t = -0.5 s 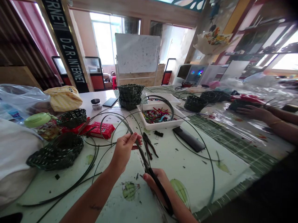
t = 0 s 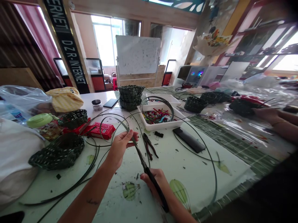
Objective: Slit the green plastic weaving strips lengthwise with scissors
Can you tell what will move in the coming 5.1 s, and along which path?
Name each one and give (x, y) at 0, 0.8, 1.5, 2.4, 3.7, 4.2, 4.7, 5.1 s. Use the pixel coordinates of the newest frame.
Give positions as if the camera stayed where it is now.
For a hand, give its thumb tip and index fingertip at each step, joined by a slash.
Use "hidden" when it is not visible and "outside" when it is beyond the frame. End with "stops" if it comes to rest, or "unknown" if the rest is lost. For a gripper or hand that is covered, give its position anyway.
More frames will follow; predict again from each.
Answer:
black-handled scissors: (147, 171) (147, 175) (144, 173) (148, 174) (143, 177) stops
long green plastic weaving strip: (132, 136) (128, 137) (127, 136) (133, 141) (120, 131) (126, 136) stops
left hand: (133, 130)/(138, 133) (130, 130)/(135, 132) (129, 129)/(134, 131) (137, 134)/(142, 138) (119, 125)/(124, 127) (127, 128)/(132, 131) stops
right hand: (139, 172)/(152, 182) (144, 179)/(150, 190) (137, 175)/(148, 186) (142, 175)/(150, 189) (133, 179)/(148, 186) (138, 178)/(148, 190) (136, 175)/(148, 191) (134, 178)/(148, 188)

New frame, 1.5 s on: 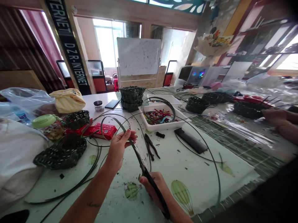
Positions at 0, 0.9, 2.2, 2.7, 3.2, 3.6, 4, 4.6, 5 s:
black-handled scissors: (146, 173) (150, 174) (145, 177) (146, 175) (145, 174) (145, 177) (143, 180) (143, 180) (146, 180)
long green plastic weaving strip: (129, 136) (135, 141) (121, 132) (128, 136) (128, 136) (128, 136) (121, 134) (121, 135) (128, 140)
left hand: (131, 129)/(135, 132) (139, 135)/(143, 138) (121, 125)/(126, 128) (129, 129)/(133, 132) (130, 129)/(134, 132) (129, 129)/(134, 132) (123, 126)/(128, 129) (123, 126)/(130, 130) (130, 130)/(137, 135)
right hand: (139, 175)/(150, 187) (143, 175)/(152, 190) (135, 180)/(150, 186) (139, 178)/(150, 191) (138, 175)/(150, 191) (136, 178)/(150, 188) (134, 184)/(151, 190) (135, 184)/(151, 190) (140, 184)/(149, 195)

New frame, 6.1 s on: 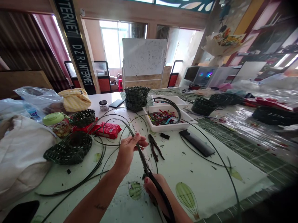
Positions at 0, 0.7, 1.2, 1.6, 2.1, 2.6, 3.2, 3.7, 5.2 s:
black-handled scissors: (149, 173) (147, 175) (146, 179) (152, 178) (151, 177) (149, 177) (151, 175) (151, 176) (151, 178)
long green plastic weaving strip: (136, 141) (135, 142) (124, 134) (132, 138) (134, 140) (133, 139) (139, 144) (139, 144) (132, 141)
left hand: (139, 133)/(145, 139) (139, 132)/(145, 138) (125, 125)/(131, 128) (135, 130)/(141, 134) (138, 132)/(143, 136) (137, 131)/(142, 136) (143, 135)/(149, 142) (142, 134)/(149, 142) (137, 132)/(147, 137)
right hand: (143, 174)/(149, 191) (140, 177)/(152, 188) (137, 183)/(153, 189) (145, 180)/(155, 195) (146, 178)/(155, 198) (143, 179)/(155, 190) (147, 173)/(152, 197) (145, 177)/(154, 198) (145, 182)/(157, 190)

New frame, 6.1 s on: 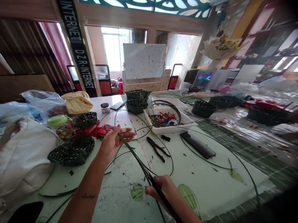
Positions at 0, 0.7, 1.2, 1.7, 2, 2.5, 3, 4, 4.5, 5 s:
black-handled scissors: (151, 180) (154, 182) (152, 182) (153, 182) (153, 183) (154, 184) (155, 181) (156, 181) (153, 189) (155, 191)
long green plastic weaving strip: (120, 135) (126, 140) (129, 140) (132, 142) (131, 142) (133, 143) (135, 144) (137, 146) (116, 141) (123, 148)
left hand: (121, 124)/(131, 128) (129, 128)/(138, 132) (132, 130)/(141, 135) (135, 132)/(145, 138) (133, 131)/(144, 136) (134, 132)/(146, 138) (138, 134)/(149, 140) (139, 136)/(153, 143) (116, 126)/(123, 129) (121, 130)/(125, 139)
right hand: (143, 186)/(161, 191) (148, 189)/(161, 195) (147, 187)/(160, 196) (149, 188)/(161, 194) (148, 189)/(160, 197) (147, 186)/(162, 197) (147, 184)/(162, 194) (147, 184)/(162, 195) (144, 195)/(163, 201) (148, 200)/(165, 201)

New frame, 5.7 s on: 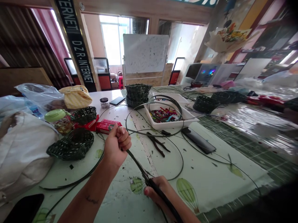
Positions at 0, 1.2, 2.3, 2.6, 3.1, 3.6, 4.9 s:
black-handled scissors: (149, 182) (151, 185) (151, 188) (152, 188) (150, 185) stops
long green plastic weaving strip: (121, 143) (128, 148) (118, 141) (120, 143) (120, 142) (122, 144) (122, 141)
left hand: (119, 124)/(122, 133) (125, 127)/(130, 139) (112, 124)/(117, 133) (114, 124)/(120, 135) (113, 123)/(120, 134) (118, 124)/(123, 136) (123, 126)/(125, 133)
right hand: (139, 191)/(158, 193) (142, 193)/(160, 195) (141, 195)/(159, 197) (142, 195)/(161, 199) (139, 194)/(159, 196) stops

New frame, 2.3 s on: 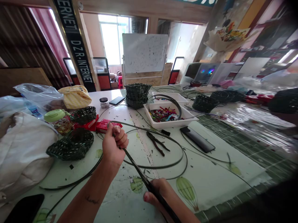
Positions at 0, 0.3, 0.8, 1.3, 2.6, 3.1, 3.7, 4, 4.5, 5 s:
long green plastic weaving strip: (118, 141) (120, 143) (120, 141) (121, 143) (122, 140) (115, 140) (120, 142) (120, 142) (126, 145) (125, 145)
left hand: (112, 123)/(117, 132) (113, 124)/(120, 134) (113, 123)/(120, 134) (117, 124)/(123, 135) (122, 126)/(125, 132) (111, 123)/(113, 134) (116, 124)/(120, 136) (116, 125)/(119, 136) (122, 126)/(126, 139) (125, 127)/(126, 137)

